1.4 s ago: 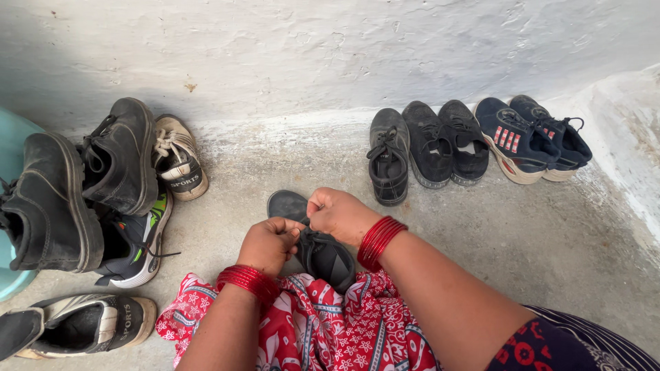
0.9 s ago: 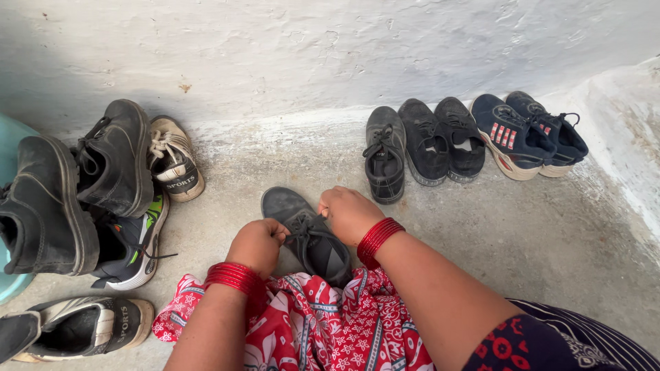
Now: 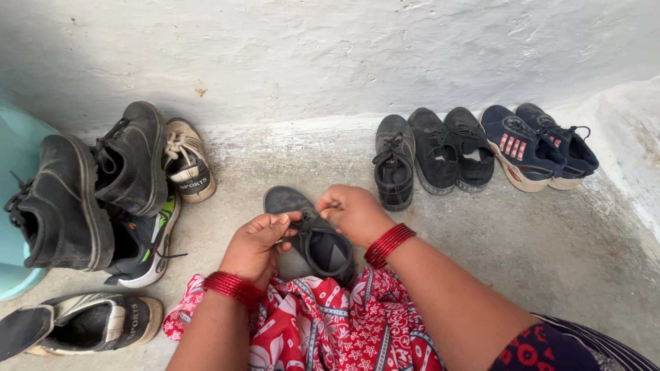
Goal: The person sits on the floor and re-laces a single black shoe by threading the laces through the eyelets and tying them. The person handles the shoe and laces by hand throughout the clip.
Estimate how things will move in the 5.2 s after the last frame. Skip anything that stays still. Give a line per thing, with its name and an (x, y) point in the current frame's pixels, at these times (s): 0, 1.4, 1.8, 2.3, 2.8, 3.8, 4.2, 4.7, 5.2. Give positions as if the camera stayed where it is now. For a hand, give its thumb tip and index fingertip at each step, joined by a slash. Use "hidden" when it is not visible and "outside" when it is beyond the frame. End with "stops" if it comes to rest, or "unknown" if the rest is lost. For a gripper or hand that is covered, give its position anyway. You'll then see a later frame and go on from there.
black lace-up shoe: (310, 233) (305, 238) (307, 238) (303, 237) (301, 237) (275, 242) (283, 251) (283, 250) (290, 252)
left hand: (282, 222)/(290, 225) (295, 223)/(296, 220) (298, 231)/(298, 225) (294, 233)/(298, 234) (295, 234)/(296, 218) (256, 220)/(233, 215) (262, 233)/(273, 225) (279, 233)/(265, 248) (294, 241)/(300, 230)
right hand: (325, 216)/(321, 212) (306, 231)/(308, 230) (308, 228)/(315, 225) (303, 244)/(318, 238) (306, 242)/(310, 236) (295, 259)/(302, 255) (306, 247)/(311, 242) (304, 246)/(300, 241) (306, 233)/(302, 228)

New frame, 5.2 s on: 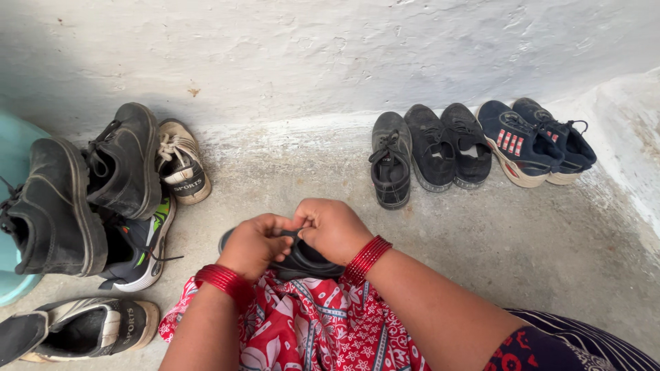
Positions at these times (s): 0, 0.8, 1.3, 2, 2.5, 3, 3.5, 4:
left hand: (291, 241)/(297, 229) (288, 234)/(289, 232) (287, 232)/(288, 227) (293, 241)/(293, 223) (285, 235)/(285, 230) (284, 238)/(283, 246) (291, 249)/(289, 246) (294, 244)/(285, 242)
right hand: (302, 233)/(299, 228) (294, 238)/(300, 232) (296, 235)/(301, 232) (297, 229)/(305, 237) (296, 233)/(296, 226) (294, 242)/(296, 236) (303, 236)/(304, 244) (305, 242)/(299, 240)

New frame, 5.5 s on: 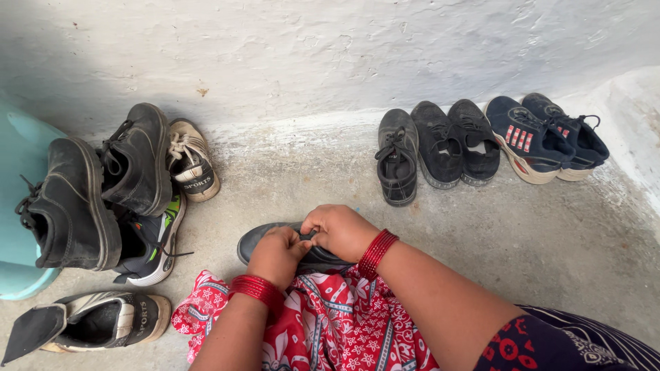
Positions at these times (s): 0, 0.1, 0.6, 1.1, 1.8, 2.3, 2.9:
left hand: (308, 245)/(294, 250) (305, 244)/(292, 248) (305, 241)/(296, 249) (304, 243)/(296, 232) (303, 237)/(308, 227) (306, 239)/(305, 239) (305, 230)/(304, 231)
right hand: (313, 240)/(306, 231) (314, 235)/(308, 230) (315, 226)/(314, 224) (315, 228)/(315, 226) (317, 229)/(313, 223) (312, 241)/(309, 229) (306, 234)/(312, 229)

